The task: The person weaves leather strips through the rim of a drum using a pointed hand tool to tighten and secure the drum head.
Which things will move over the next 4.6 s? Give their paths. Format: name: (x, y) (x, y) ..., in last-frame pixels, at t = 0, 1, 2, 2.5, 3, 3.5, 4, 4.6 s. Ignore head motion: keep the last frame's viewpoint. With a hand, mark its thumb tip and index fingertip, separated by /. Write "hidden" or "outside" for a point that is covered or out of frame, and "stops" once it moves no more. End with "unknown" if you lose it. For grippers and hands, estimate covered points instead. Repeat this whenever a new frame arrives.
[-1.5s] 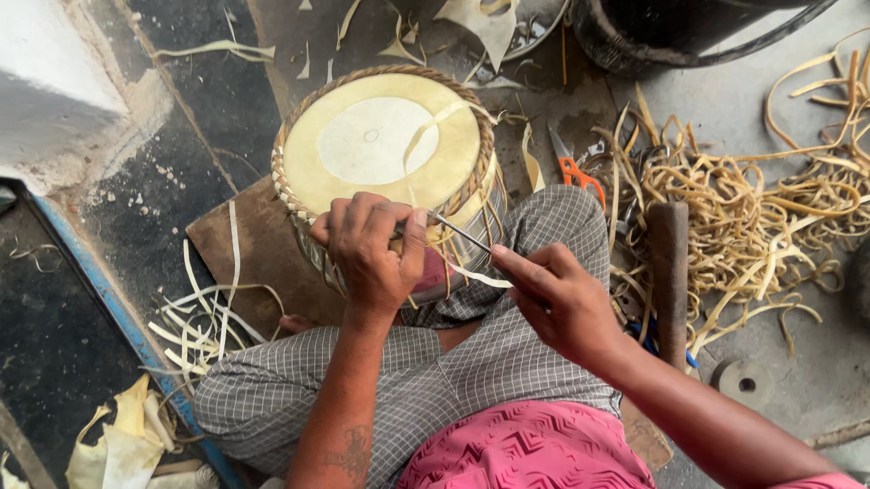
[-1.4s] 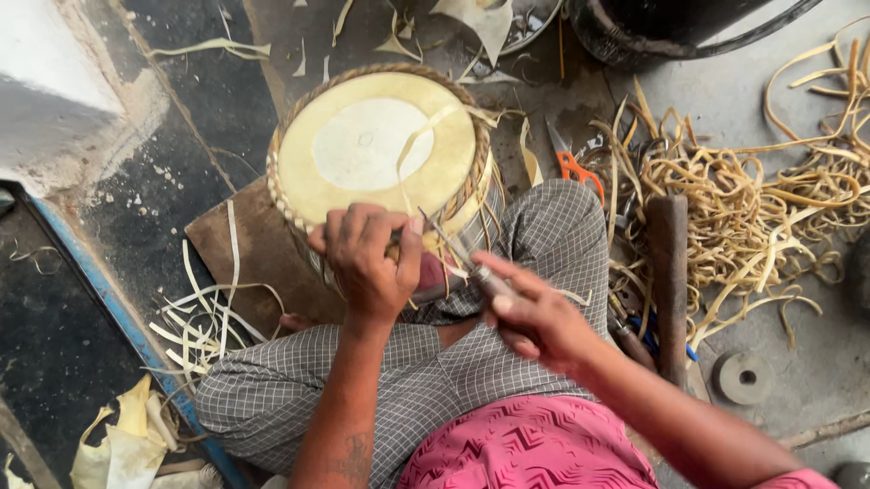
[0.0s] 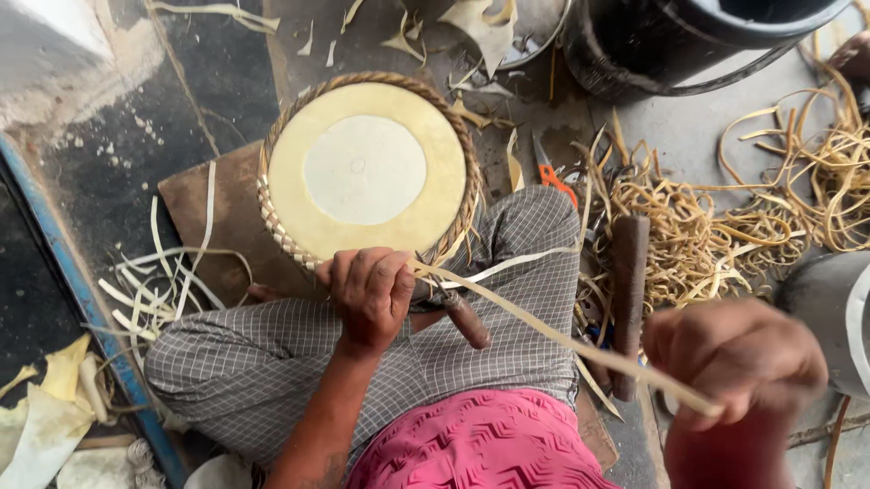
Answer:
wooden-handled awl: (462, 315) (462, 315) (462, 315) (462, 315) (435, 290) (433, 293) (433, 295) (478, 313)
pale leather lacing strip: (564, 340) (365, 193) (429, 229) (488, 232) (348, 188) (356, 172) (352, 169) (416, 191)
left hand: (408, 263)/(401, 256) (411, 253)/(399, 252) (409, 252)/(395, 255) (414, 269)/(405, 271) (401, 242)/(392, 239) (408, 237)/(399, 237) (419, 240)/(407, 235) (432, 245)/(426, 232)
right hand: (622, 313)/(609, 317) (444, 239)/(449, 203) (428, 254)/(427, 233) (443, 277)/(452, 245) (422, 307)/(425, 273) (419, 308)/(422, 273) (417, 313)/(422, 281) (511, 397)/(514, 387)

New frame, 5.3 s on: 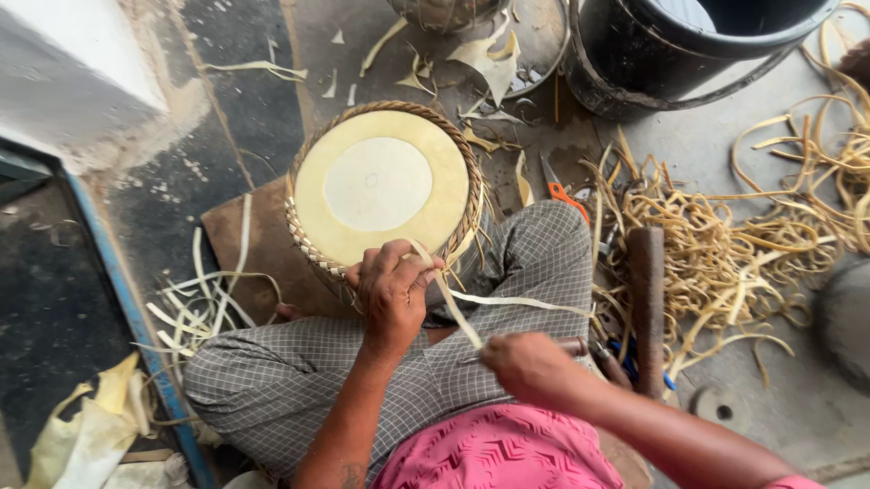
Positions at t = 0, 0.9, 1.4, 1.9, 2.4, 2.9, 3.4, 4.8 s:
wooden-handled awl: (568, 348) (568, 348) (560, 357) (554, 363) (445, 205) (399, 219) (385, 206) (406, 201)
pale leather lacing strip: (455, 310) (496, 342) (517, 357) (466, 312) (466, 312) (466, 312) (466, 312) (376, 398)
left hand: (434, 272)/(438, 263) (434, 280)/(427, 272) (428, 282)/(433, 278) (402, 293)/(390, 267) (382, 263)/(380, 246) (367, 256)/(363, 235) (372, 256)/(362, 239) (454, 346)/(461, 336)
right hand: (486, 364)/(487, 357) (474, 311)/(480, 294) (463, 304)/(475, 297) (567, 380)/(552, 343) (461, 160)/(466, 138) (424, 181)/(400, 183) (371, 215)/(376, 159) (446, 346)/(440, 335)

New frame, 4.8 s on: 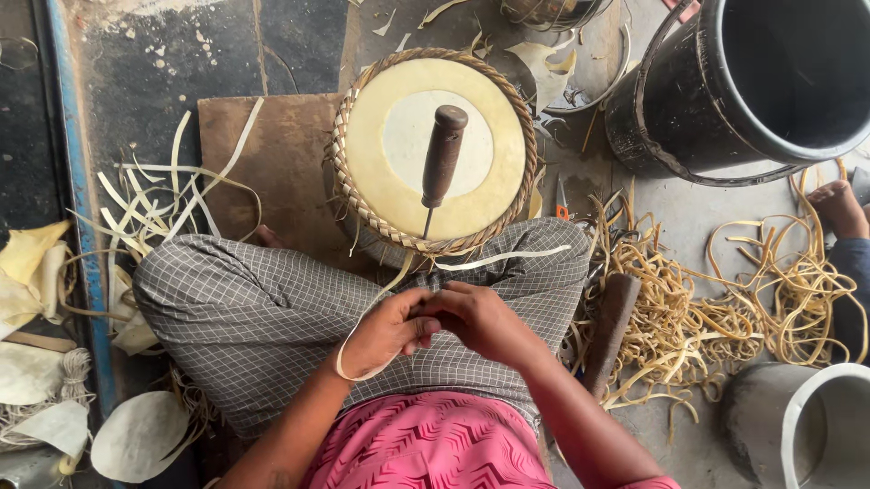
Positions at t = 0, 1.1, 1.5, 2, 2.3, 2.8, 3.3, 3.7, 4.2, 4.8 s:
wooden-handled awl: (440, 166) (443, 161) (440, 160) (442, 160) (449, 162) (460, 158) (570, 134) (437, 375) (445, 375) (445, 375)
pale leather lacing strip: (347, 356) (375, 330) (371, 333) (375, 327) (407, 316) (448, 318) (429, 268) (440, 229) (471, 246) (499, 253)
left hand: (439, 324)/(445, 317) (410, 262)/(410, 259) (418, 259)/(419, 259) (418, 258)/(415, 253) (416, 255)/(403, 238) (433, 268)/(463, 256) (439, 277)/(445, 258) (412, 258)/(430, 238) (423, 277)/(426, 263) (423, 259)/(424, 257)
right hand: (434, 322)/(431, 309) (424, 162)/(467, 98) (421, 166)/(465, 98) (425, 165)/(468, 99) (435, 167)/(481, 106) (491, 117)/(469, 78) (548, 137)/(594, 81) (452, 374)/(446, 336) (458, 217)/(472, 208) (459, 220)/(458, 230)

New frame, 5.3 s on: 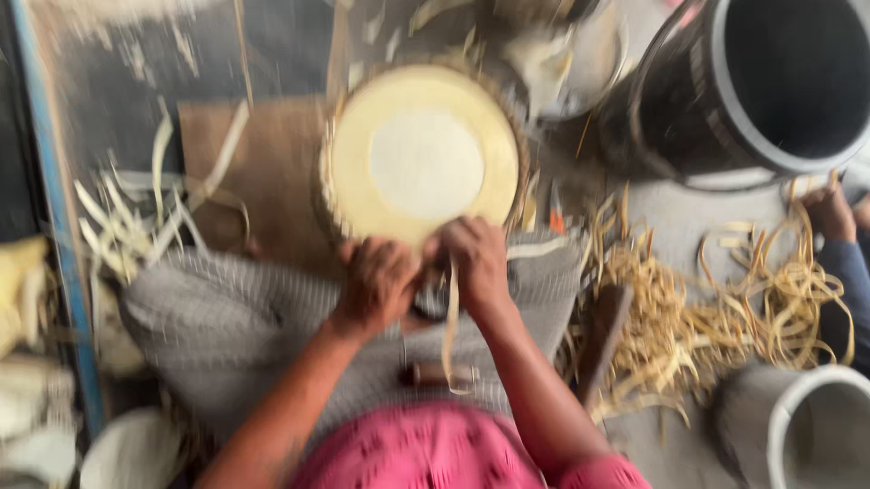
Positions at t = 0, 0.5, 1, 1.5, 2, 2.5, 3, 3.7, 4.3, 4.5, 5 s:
wooden-handled awl: (443, 374) (443, 374) (443, 374) (439, 345) (501, 301) (508, 283) (572, 201) (455, 217) (422, 197) (430, 197) (413, 191)
pale leather lacing strip: (450, 319) (520, 169) stops
pale leather lacing strip: (533, 249) (533, 249) (533, 249) (533, 249) (533, 249) (533, 249) (533, 249) (533, 249) (533, 249) (533, 249) (455, 317)
left hand: (431, 269)/(418, 262) (428, 279)/(423, 260) (417, 275)/(408, 265) (421, 291)/(411, 269) (423, 289)/(408, 270) (423, 287)/(414, 274) (420, 288)/(417, 267) (422, 277)/(417, 256) (419, 276)/(406, 256) (420, 279)/(407, 252) (404, 292)/(400, 291)
right hand: (448, 237)/(444, 238) (439, 294)/(452, 286) (441, 334)/(452, 303) (453, 380)/(428, 341) (513, 304)/(481, 259) (532, 279)/(495, 237) (628, 175)/(609, 146) (486, 159)/(446, 188) (403, 143)/(386, 118) (420, 164)/(420, 123) (398, 336)/(406, 335)

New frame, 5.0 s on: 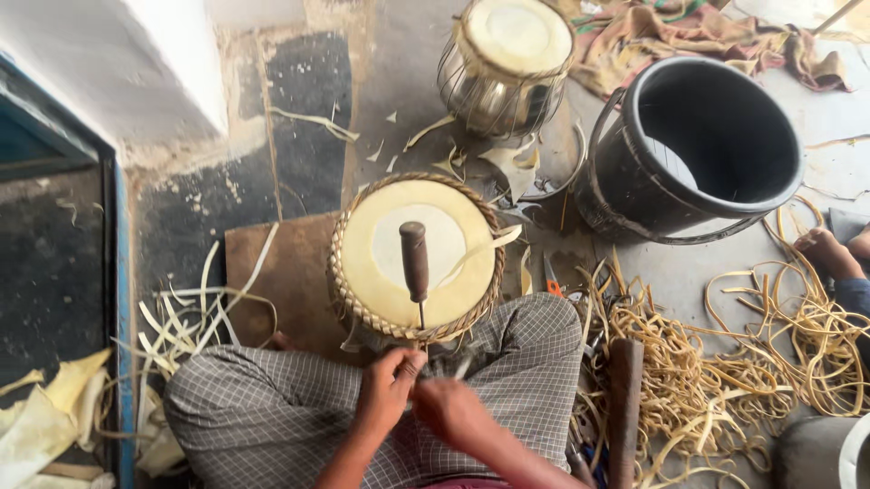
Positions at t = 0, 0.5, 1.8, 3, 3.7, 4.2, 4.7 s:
wooden-handled awl: (415, 268) (415, 268) (415, 268) (418, 267) (434, 269) (431, 262) (502, 358)
pale leather lacing strip: (459, 369) (414, 403) (406, 402) (424, 399) (416, 390) (442, 371) (441, 292)
left hand: (418, 357)/(416, 358) (407, 355)/(415, 368) (422, 358)/(427, 352) (426, 353)/(430, 354) (420, 361)/(409, 363) (433, 353)/(443, 340) (425, 346)/(448, 328)
right hand: (420, 403)/(427, 400) (434, 407)/(437, 414) (472, 322)/(474, 309) (409, 235)/(403, 220) (430, 251)/(421, 239) (430, 250)/(443, 217) (515, 372)/(494, 344)

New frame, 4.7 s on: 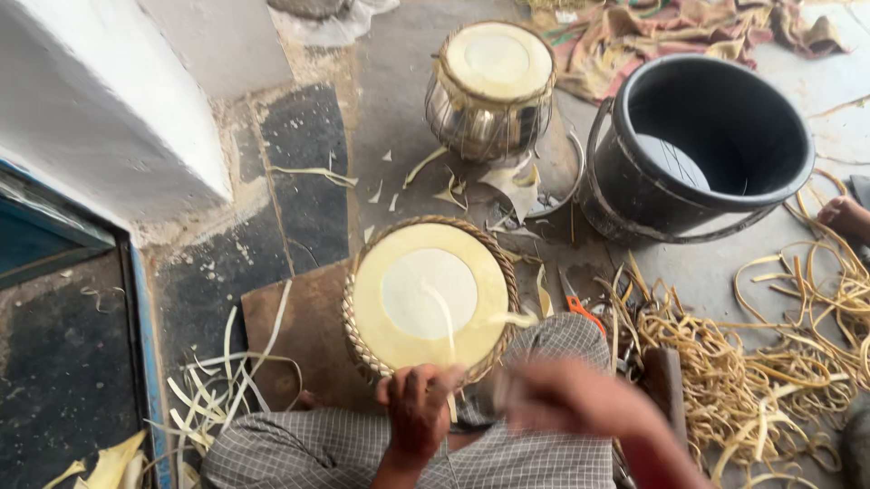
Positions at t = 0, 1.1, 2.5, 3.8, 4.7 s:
wooden-handled awl: (514, 391) (508, 472) hidden (524, 418) (493, 454)
pale leather lacing strip: (446, 326) (504, 387) hidden (495, 374) (495, 374)
left hand: (437, 385)/(457, 363) (447, 383)/(435, 374) (450, 402)/(450, 385) (438, 396)/(430, 387) (441, 399)/(429, 390)
right hand: (527, 407)/(502, 378) (454, 387)/(451, 368) unknown

